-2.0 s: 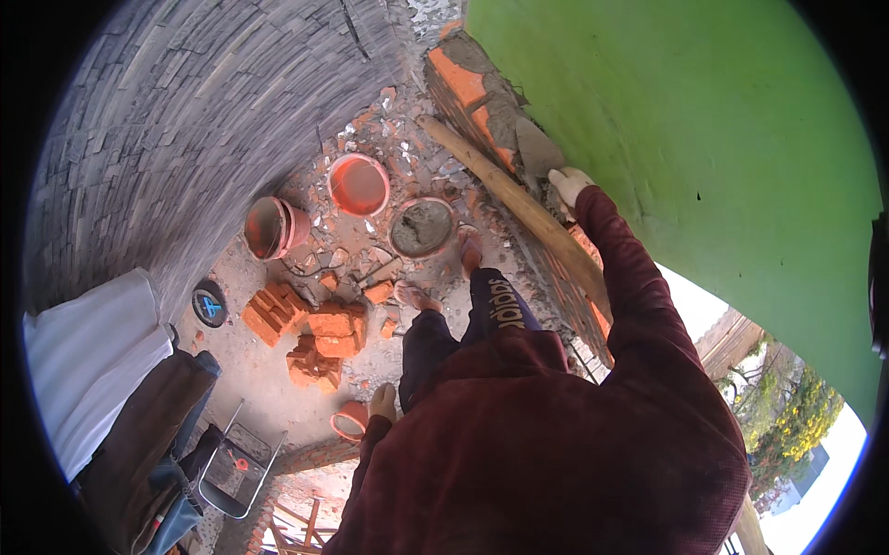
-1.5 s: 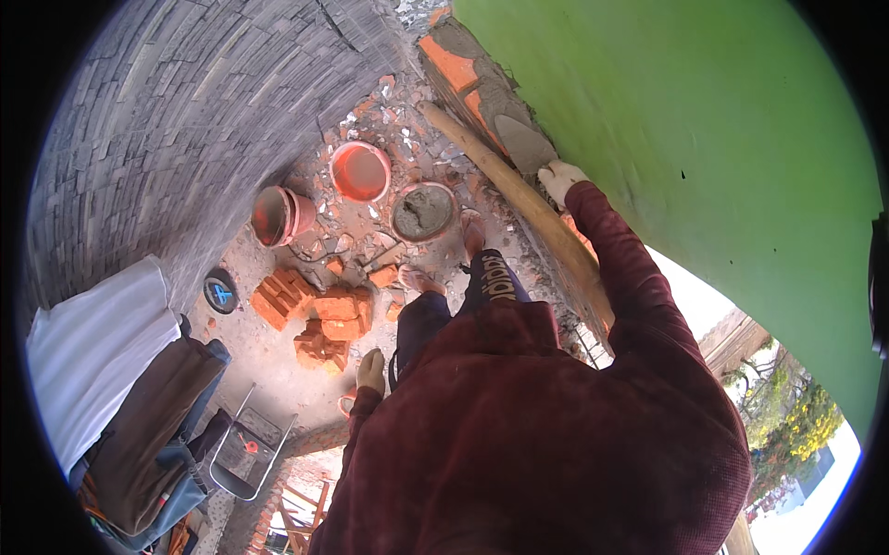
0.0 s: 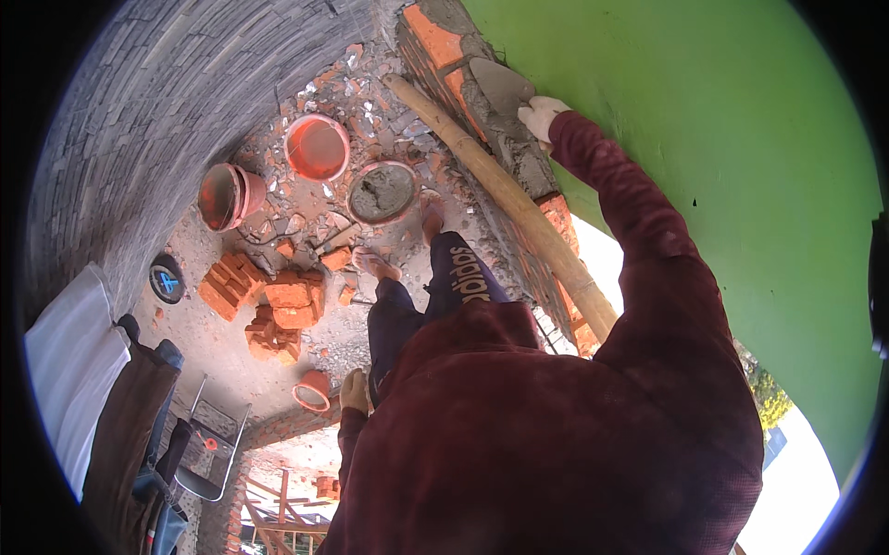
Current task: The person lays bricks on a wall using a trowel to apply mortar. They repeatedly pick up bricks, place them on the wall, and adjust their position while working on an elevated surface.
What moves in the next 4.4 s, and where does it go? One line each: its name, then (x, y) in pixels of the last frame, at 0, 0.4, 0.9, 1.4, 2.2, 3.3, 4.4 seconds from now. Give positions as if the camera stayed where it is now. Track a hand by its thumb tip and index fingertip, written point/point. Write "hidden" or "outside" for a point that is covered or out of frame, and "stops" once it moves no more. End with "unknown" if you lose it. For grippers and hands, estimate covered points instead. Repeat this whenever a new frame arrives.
steel trowel with wooden handle: (504, 92) (548, 192) (525, 127) (470, 186) (409, 279) (394, 277) (387, 264)
orange clay brick: (288, 296) (288, 296) (288, 296) (288, 296) (279, 291) (303, 244) (533, 157)
left hand: (357, 370)/(360, 367) (336, 330)/(338, 323) (364, 331)/(366, 325) (351, 340)/(349, 336) (294, 272)/(283, 300) (279, 275)/(289, 253) (489, 134)/(544, 154)
right hand: (520, 110)/(526, 117) (566, 215)/(565, 223) (539, 141)/(537, 156) (490, 240)/(495, 236) (413, 318)/(422, 311) (397, 317)/(406, 313) (380, 303)/(387, 300)

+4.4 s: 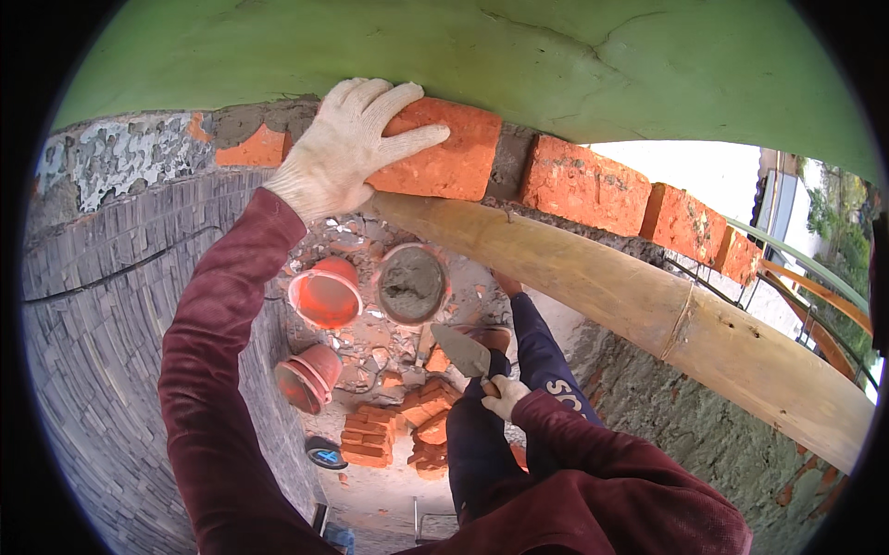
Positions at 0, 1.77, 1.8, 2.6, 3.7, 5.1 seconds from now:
steel trowel with wooden handle: (465, 355) (628, 366) (605, 244) (494, 138) (491, 153) (486, 138)
left hand: (367, 183)/(439, 127) (384, 177)/(362, 126) (376, 171)/(330, 126) (414, 163)/(362, 132) (386, 144)/(379, 158) (396, 149)/(354, 156)
right hand: (484, 400)/(493, 388) (609, 378)/(620, 351) (625, 367)/(638, 337) (569, 233)/(571, 207) (574, 246)/(579, 214) (555, 230)/(560, 194)

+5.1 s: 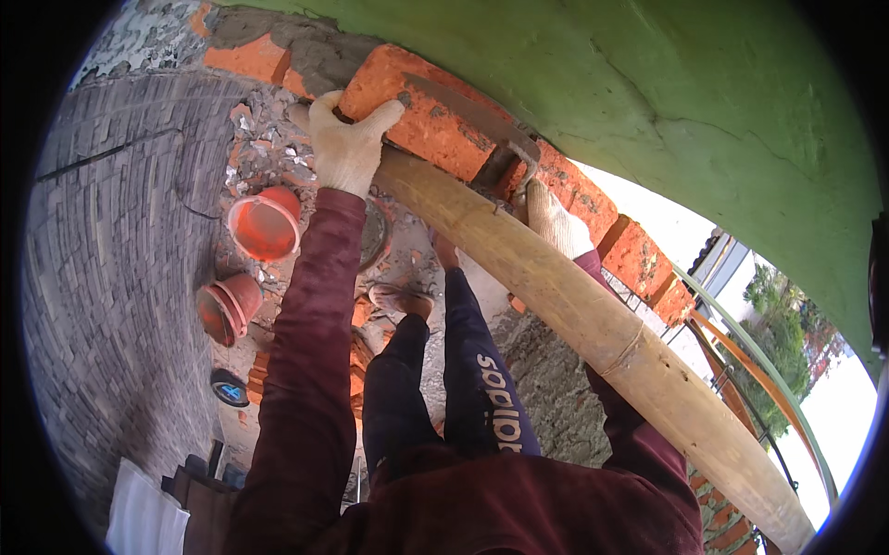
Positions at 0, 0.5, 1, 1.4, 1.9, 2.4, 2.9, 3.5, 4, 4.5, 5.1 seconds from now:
steel trowel with wooden handle: (486, 122) (486, 115) (531, 102) (488, 110) (513, 111) (478, 128) (553, 155) (481, 120) (534, 140) (392, 229) (387, 223)
orange clay brick: (424, 114) (423, 117) (422, 115) (421, 113) (422, 111) (425, 109) (426, 111) (409, 100) stops
left hand: (398, 103)/(350, 96) (397, 105)/(346, 99) (414, 127)/(334, 100) (420, 129)/(339, 98) (421, 131)/(336, 100) (417, 127)/(346, 96) (413, 126)/(340, 96) (338, 108)/(339, 97) (383, 358)/(371, 338) (420, 389)/(403, 375) (435, 394)/(422, 383)
right hand: (521, 228)/(535, 196) (516, 223)/(530, 190) (535, 221)/(561, 178) (516, 217)/(532, 177) (525, 215)/(540, 179) (499, 212)/(511, 183) (528, 227)/(544, 179) (521, 207)/(527, 193) (545, 226)/(556, 207) (433, 256)/(434, 237) (412, 241)/(415, 233)

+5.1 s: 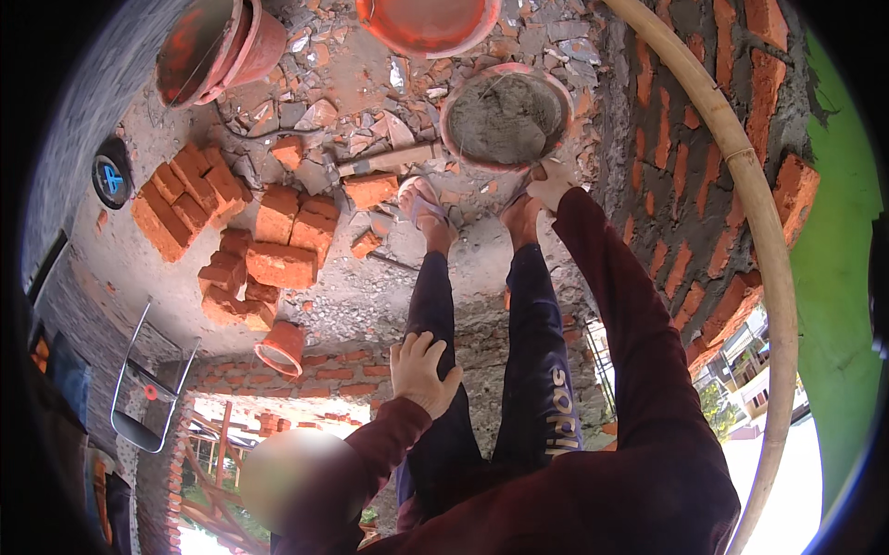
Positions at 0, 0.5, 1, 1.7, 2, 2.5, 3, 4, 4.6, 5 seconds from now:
steel trowel with wooden handle: (518, 136) (523, 137) (786, 162) (806, 116) (812, 127) (794, 129) (779, 73) (791, 56) hidden (612, 131)
left hand: (457, 370)/(441, 345) (454, 365)/(443, 338) (450, 335)/(437, 310) (454, 327)/(444, 302) (454, 328)/(442, 304) (458, 327)/(446, 304) (457, 323)/(444, 300) (462, 325)/(450, 304) (486, 339)/(472, 320) (485, 348)/(468, 330)
right hand: (530, 179)/(534, 173) (540, 201)/(537, 186) (750, 271)/(754, 254) (804, 150)/(787, 150) (808, 165)/(792, 169) (791, 171)/(772, 177) (771, 107)/(745, 98) (771, 82)/(751, 84) unknown

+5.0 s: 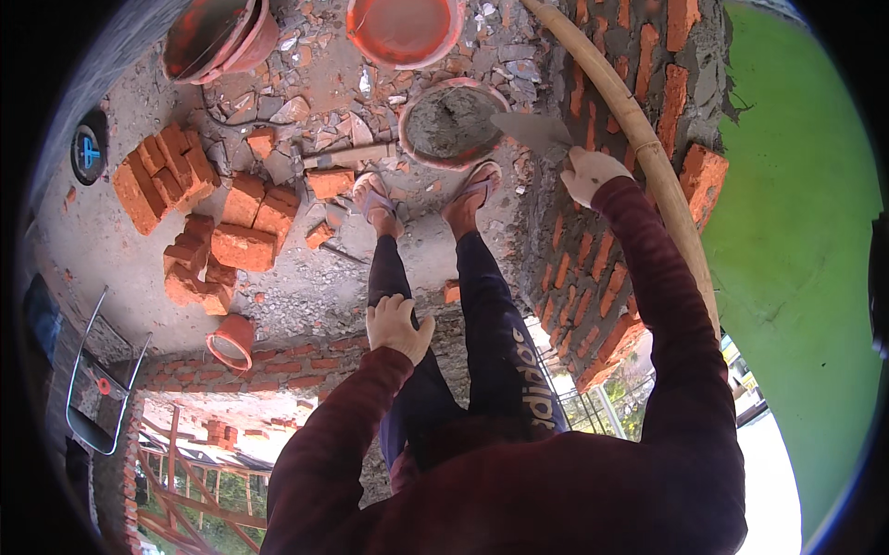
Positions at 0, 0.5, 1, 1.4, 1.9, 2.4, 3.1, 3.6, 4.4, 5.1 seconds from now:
steel trowel with wooden handle: (536, 133) (445, 136) (451, 133) (518, 178) (734, 166) (734, 146) (729, 159) (729, 201) (741, 132) (697, 142)
left hand: (429, 319)/(412, 304) (411, 333)/(399, 314) (401, 333)/(391, 312) (386, 318)/(376, 294) (300, 342)/(276, 322) (385, 366)/(371, 351) (402, 354)/(397, 342) (391, 362)/(385, 347) (372, 344)/(361, 325) (346, 331)/(336, 309)
right hand: (570, 172)/(579, 166) (442, 176)/(445, 177) (445, 184)/(447, 177) (516, 249)/(514, 234) (703, 218)/(716, 204) (742, 163)/(737, 181) (753, 171)/(757, 190) (736, 250)/(738, 246) (767, 174)/(759, 163) (676, 152)/(654, 154)

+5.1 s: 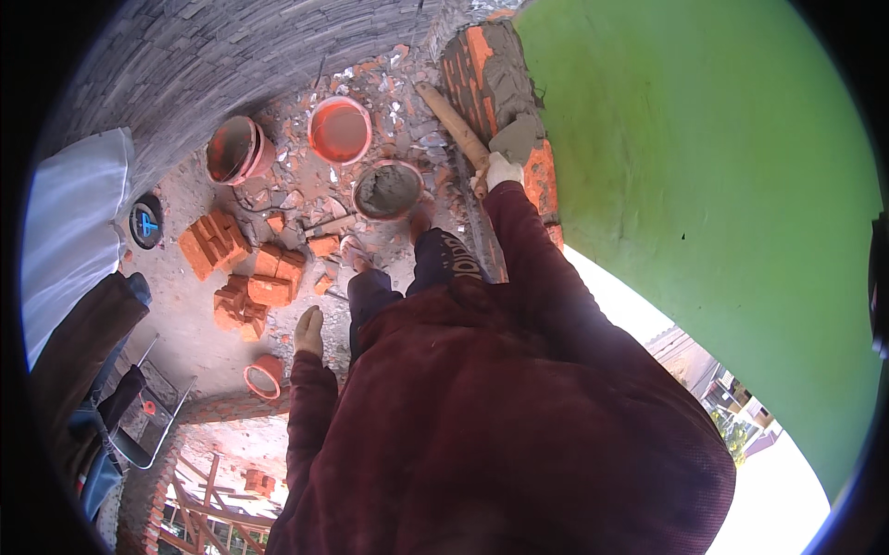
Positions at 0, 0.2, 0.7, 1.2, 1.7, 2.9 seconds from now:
steel trowel with wooden handle: (515, 140) (515, 124) (483, 116) (395, 174) (405, 190) (401, 221)
left hand: (317, 311)/(316, 305) (313, 319)/(314, 316) (368, 323)/(356, 312) (369, 331)/(358, 317) (362, 328)/(353, 315) (350, 301)/(330, 278)
right hand: (496, 155)/(488, 164) (503, 137)/(496, 145) (479, 144)/(473, 150) (417, 186)/(418, 178) (421, 211)/(423, 202) (411, 259)/(412, 252)

